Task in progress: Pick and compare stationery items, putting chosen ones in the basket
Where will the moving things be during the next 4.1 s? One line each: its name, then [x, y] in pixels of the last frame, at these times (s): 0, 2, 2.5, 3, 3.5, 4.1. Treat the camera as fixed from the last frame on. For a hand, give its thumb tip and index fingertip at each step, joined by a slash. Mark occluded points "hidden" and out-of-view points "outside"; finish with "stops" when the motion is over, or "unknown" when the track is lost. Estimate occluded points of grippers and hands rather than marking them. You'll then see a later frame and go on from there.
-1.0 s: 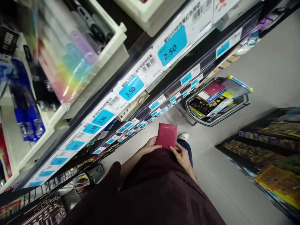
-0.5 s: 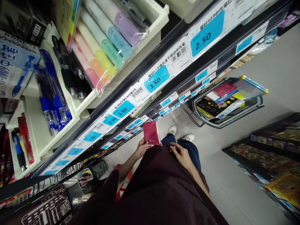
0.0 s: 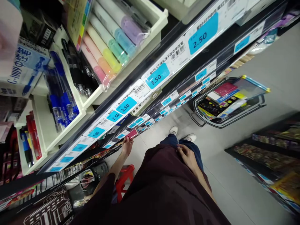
dark pink notebook: [132, 134] [141, 124] hidden hidden hidden hidden
left hand: [128, 136]/[128, 137] [180, 125]/[175, 125] [226, 119]/[220, 117] [232, 94]/[229, 94] [240, 86]/[236, 82] [231, 91]/[228, 85]
right hand: [179, 147]/[177, 146] [244, 139]/[227, 139] [251, 133]/[246, 131] [226, 136]/[226, 138] [208, 131]/[217, 134] [211, 127]/[220, 133]

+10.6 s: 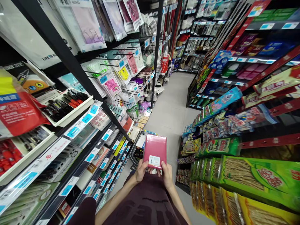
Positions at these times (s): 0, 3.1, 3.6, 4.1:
dark pink notebook in plastic wrap: [155, 151] [166, 165] [168, 167] [163, 157]
left hand: [148, 160]/[151, 167] [153, 165]/[155, 174] [154, 165]/[155, 176] [159, 163]/[159, 175]

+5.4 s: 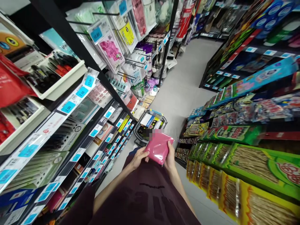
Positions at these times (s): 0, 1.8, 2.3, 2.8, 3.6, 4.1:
dark pink notebook in plastic wrap: [159, 147] outside outside [91, 212] [52, 214] [57, 207]
left hand: [149, 152]/[149, 155] outside outside outside/[87, 224] [48, 221]/outside [45, 215]/[50, 212]

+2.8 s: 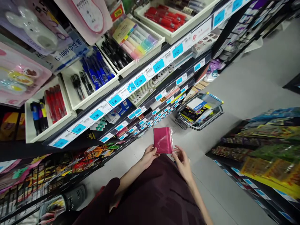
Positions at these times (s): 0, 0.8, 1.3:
dark pink notebook in plastic wrap: [163, 140] [121, 133] [121, 132]
left hand: [157, 148]/[156, 148] [118, 136]/[117, 138] [115, 132]/[116, 132]
right hand: [173, 154]/[175, 147] [174, 158]/[172, 155] [175, 160]/[173, 157]

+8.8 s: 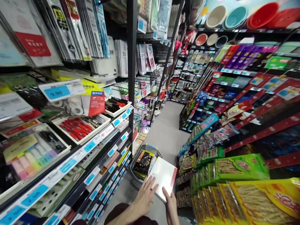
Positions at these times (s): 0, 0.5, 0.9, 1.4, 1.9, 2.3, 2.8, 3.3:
white and blue notebook: [163, 178] [146, 178] [151, 168] [153, 178] [155, 180] stops
left hand: [150, 202]/[158, 184] [141, 186]/[149, 176] [143, 169]/[144, 165] [142, 186]/[148, 179] [144, 187]/[148, 178] [143, 189]/[147, 179] stops

